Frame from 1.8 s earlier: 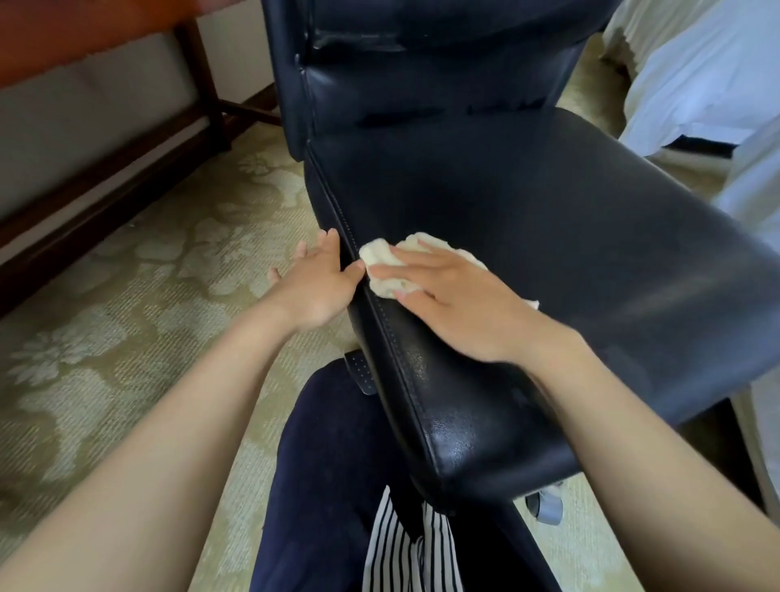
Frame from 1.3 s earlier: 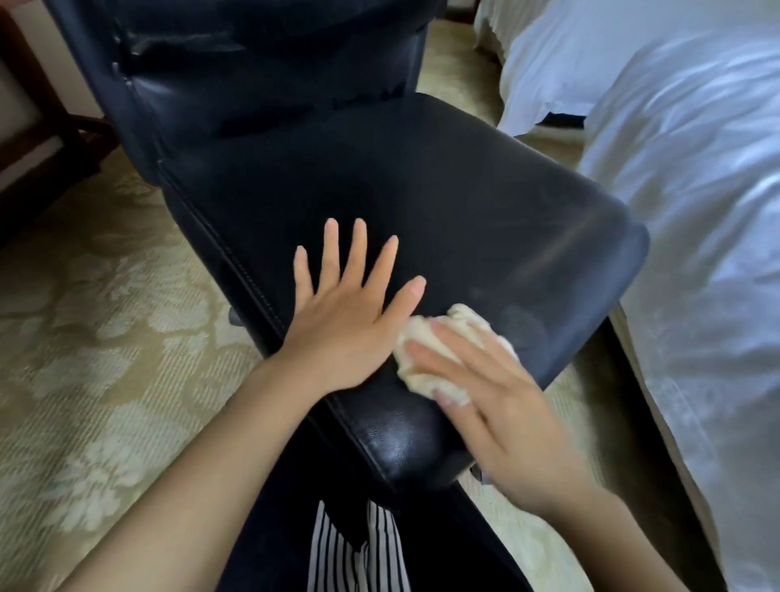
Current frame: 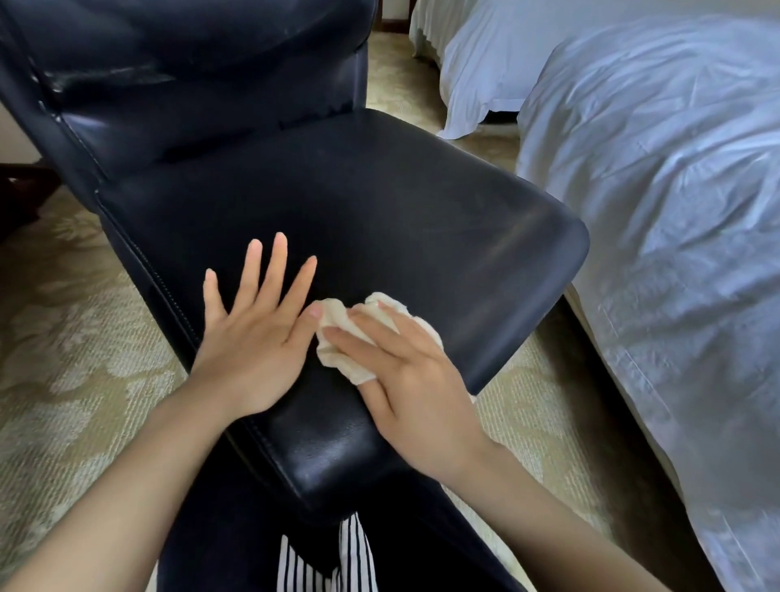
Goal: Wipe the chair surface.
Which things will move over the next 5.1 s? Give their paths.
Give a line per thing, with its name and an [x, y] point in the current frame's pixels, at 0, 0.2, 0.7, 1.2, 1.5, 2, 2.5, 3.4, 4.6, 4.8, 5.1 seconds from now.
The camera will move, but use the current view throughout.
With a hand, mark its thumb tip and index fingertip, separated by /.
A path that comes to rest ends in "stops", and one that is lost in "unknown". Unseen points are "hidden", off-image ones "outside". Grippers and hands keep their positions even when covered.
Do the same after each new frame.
black leather swivel chair: [268, 165] [282, 170] [289, 161] [309, 157] [328, 169] [321, 164] [335, 158] [392, 167] [397, 197] [410, 160] [425, 178]
stained white wiping cloth: [369, 334] [393, 299] [514, 207] [382, 313] [411, 381] [561, 300] [520, 250] [408, 332] [409, 175] [383, 203] [403, 288]
left hand: [315, 298]/[310, 244] [308, 297]/[303, 246] [262, 299]/[286, 248] [235, 292]/[271, 237] [378, 307]/[384, 252] [443, 392]/[439, 345] [399, 409]/[406, 354] [369, 314]/[355, 262] [331, 323]/[257, 238] [327, 322]/[253, 240] [314, 323]/[245, 240]
right hand: [358, 354]/[331, 331] [396, 305]/[373, 310] [519, 215]/[510, 215] [361, 335]/[335, 307] [400, 398]/[374, 369] [567, 319]/[544, 293] [529, 257]/[507, 244] [405, 351]/[370, 349] [405, 183]/[400, 196] [382, 210]/[373, 223] [389, 293]/[368, 299]

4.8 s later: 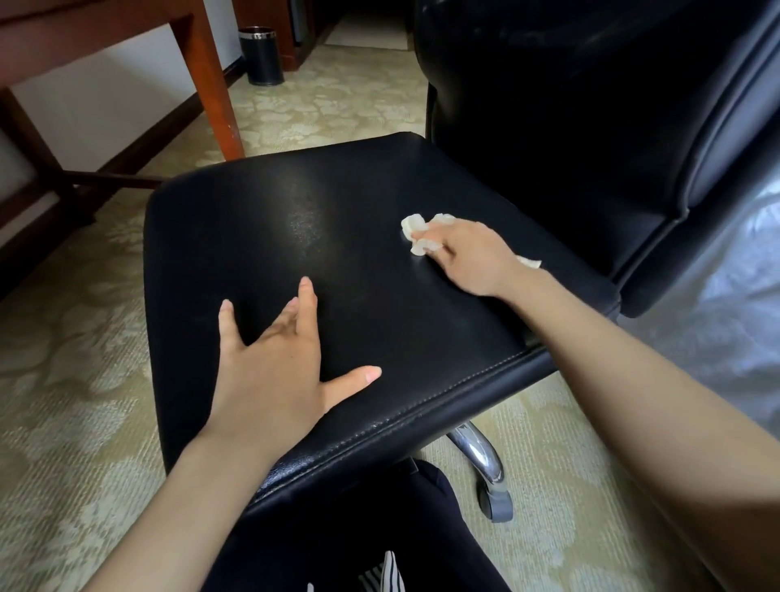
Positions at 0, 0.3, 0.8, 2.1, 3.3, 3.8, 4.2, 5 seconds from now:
black leather swivel chair: [469, 201] [483, 219] [492, 219] [493, 234] [512, 239] [503, 225] [460, 179] [364, 143]
stained white wiping cloth: [429, 234] [450, 330] [609, 296] [524, 352] [517, 376] [586, 291] [570, 236] [427, 186]
left hand: [374, 367]/[301, 270] [360, 364]/[293, 269] [351, 363]/[288, 266] [343, 367]/[292, 273] [352, 368]/[299, 282] [429, 383]/[349, 301] [494, 401]/[406, 381] [284, 251]/[251, 217]
right hand: [428, 242]/[417, 254] [435, 335]/[413, 339] [609, 307]/[589, 290] [524, 366]/[491, 357] [518, 404]/[497, 356] [596, 304]/[580, 276] [585, 254]/[569, 240] [438, 197]/[419, 195]

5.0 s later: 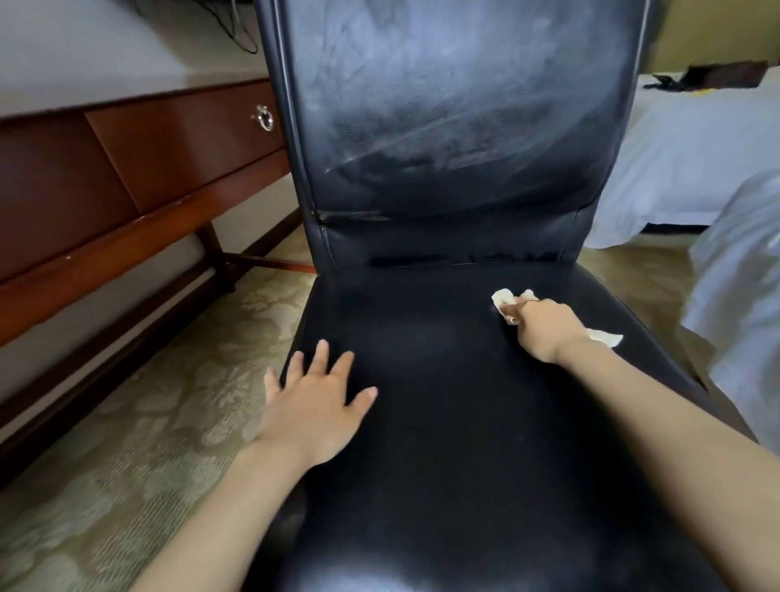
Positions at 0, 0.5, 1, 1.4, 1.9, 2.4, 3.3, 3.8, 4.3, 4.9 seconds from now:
black leather swivel chair: [451, 281] [413, 278] [366, 288] [346, 301] [320, 278] [304, 287] [317, 296] [239, 228] [146, 101] outside
stained white wiping cloth: [514, 306] [464, 295] [377, 326] [389, 303] [403, 258] [369, 292] [294, 384] [340, 357] outside outside
left hand: [366, 379]/[343, 339] [373, 404]/[325, 373] [403, 437]/[367, 440] [320, 371]/[303, 340] [306, 361]/[312, 339] [308, 389]/[318, 390] [299, 423]/[307, 386] [157, 271]/[178, 235] unknown
right hand: [526, 319]/[506, 313] [484, 305]/[459, 300] [392, 329]/[361, 325] [403, 304]/[389, 308] [388, 266]/[398, 260] [349, 294]/[358, 275] [305, 384]/[296, 374] [327, 299]/[361, 308] outside outside

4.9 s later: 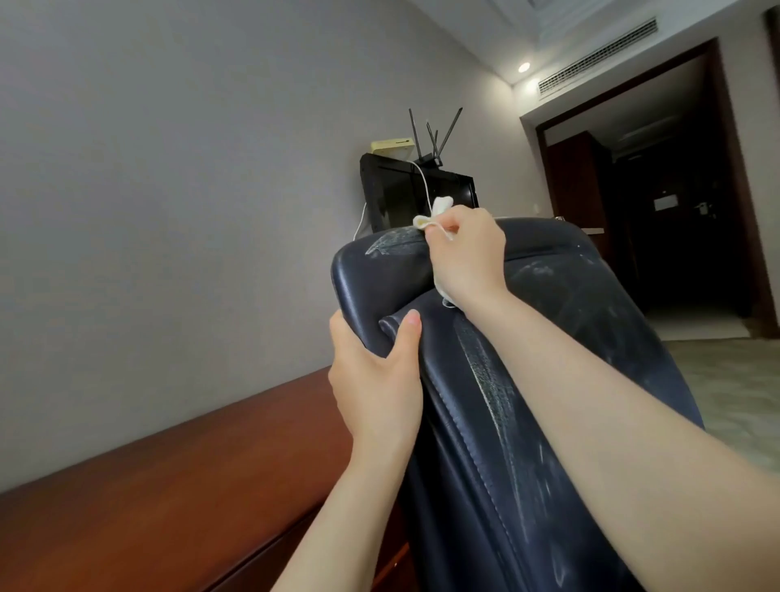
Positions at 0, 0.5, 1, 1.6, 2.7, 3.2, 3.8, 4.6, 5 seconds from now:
black leather swivel chair: [524, 446] [530, 418] [542, 431] [532, 505] hidden hidden hidden hidden outside
stained white wiping cloth: [436, 225] [378, 227] [463, 256] [526, 447] hidden hidden hidden hidden [595, 510]
right hand: [438, 219]/[434, 231] [406, 239]/[389, 231] [478, 275]/[456, 265] [530, 445]/[523, 457] unknown

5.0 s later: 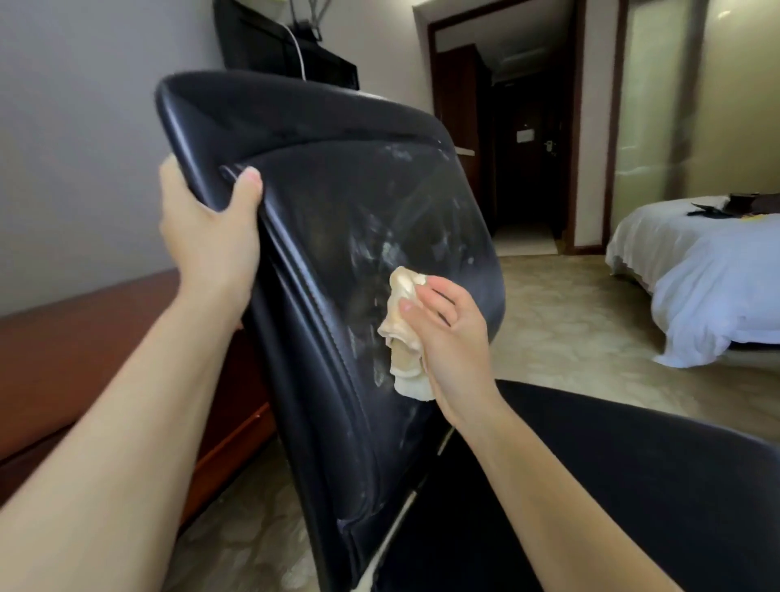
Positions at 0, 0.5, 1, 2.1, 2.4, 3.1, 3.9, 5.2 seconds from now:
black leather swivel chair: [402, 415] [377, 385] [382, 354] [373, 323] [379, 318] [375, 338] [406, 378] [420, 416]
stained white wiping cloth: [407, 332] [360, 256] [383, 235] [242, 116] [210, 122] [284, 159] [407, 477] [372, 534]
left hand: [245, 166]/[207, 151] [273, 213]/[253, 207] [264, 215]/[245, 207] [265, 218]/[246, 203] [266, 218]/[247, 202] [236, 219]/[246, 210] [286, 264]/[232, 252] [330, 299]/[240, 275]
right hand: [405, 303]/[420, 276] [348, 282]/[334, 242] [378, 235]/[363, 222] [221, 113]/[215, 90] [208, 132]/[192, 108] [283, 169]/[263, 149] [396, 469]/[392, 445] [385, 542]/[362, 538]

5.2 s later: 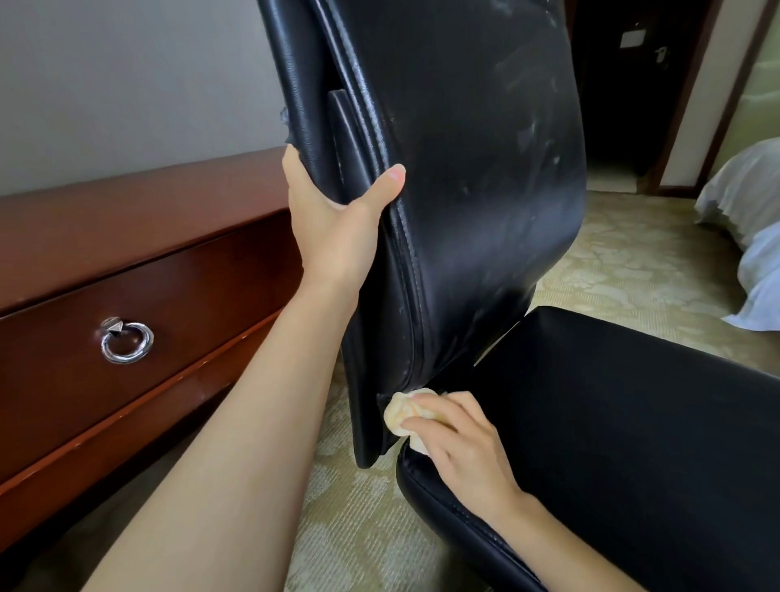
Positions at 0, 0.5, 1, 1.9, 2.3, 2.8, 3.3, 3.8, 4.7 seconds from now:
black leather swivel chair: [481, 311] [465, 316] [476, 353] [486, 255] [494, 211] [504, 185] [495, 179] [494, 194] [479, 245]
stained white wiping cloth: [412, 416] [505, 243] [446, 212] [557, 134] [484, 87] [508, 77] [574, 26] [362, 23] [517, 203]
left hand: [403, 167]/[305, 134] [403, 168]/[312, 137] [405, 167]/[317, 130] [402, 167]/[340, 124] [405, 162]/[353, 123] [417, 94]/[338, 65] [413, 104]/[336, 71] [415, 108]/[325, 72] [408, 106]/[302, 75]
right hand: [423, 426]/[403, 418] [512, 222]/[527, 198] [440, 224]/[437, 191] [560, 137]/[564, 119] [480, 119]/[477, 80] [527, 104]/[505, 69] [564, 25]/[565, 9] [387, 57]/[355, 9] [516, 212]/[498, 220]

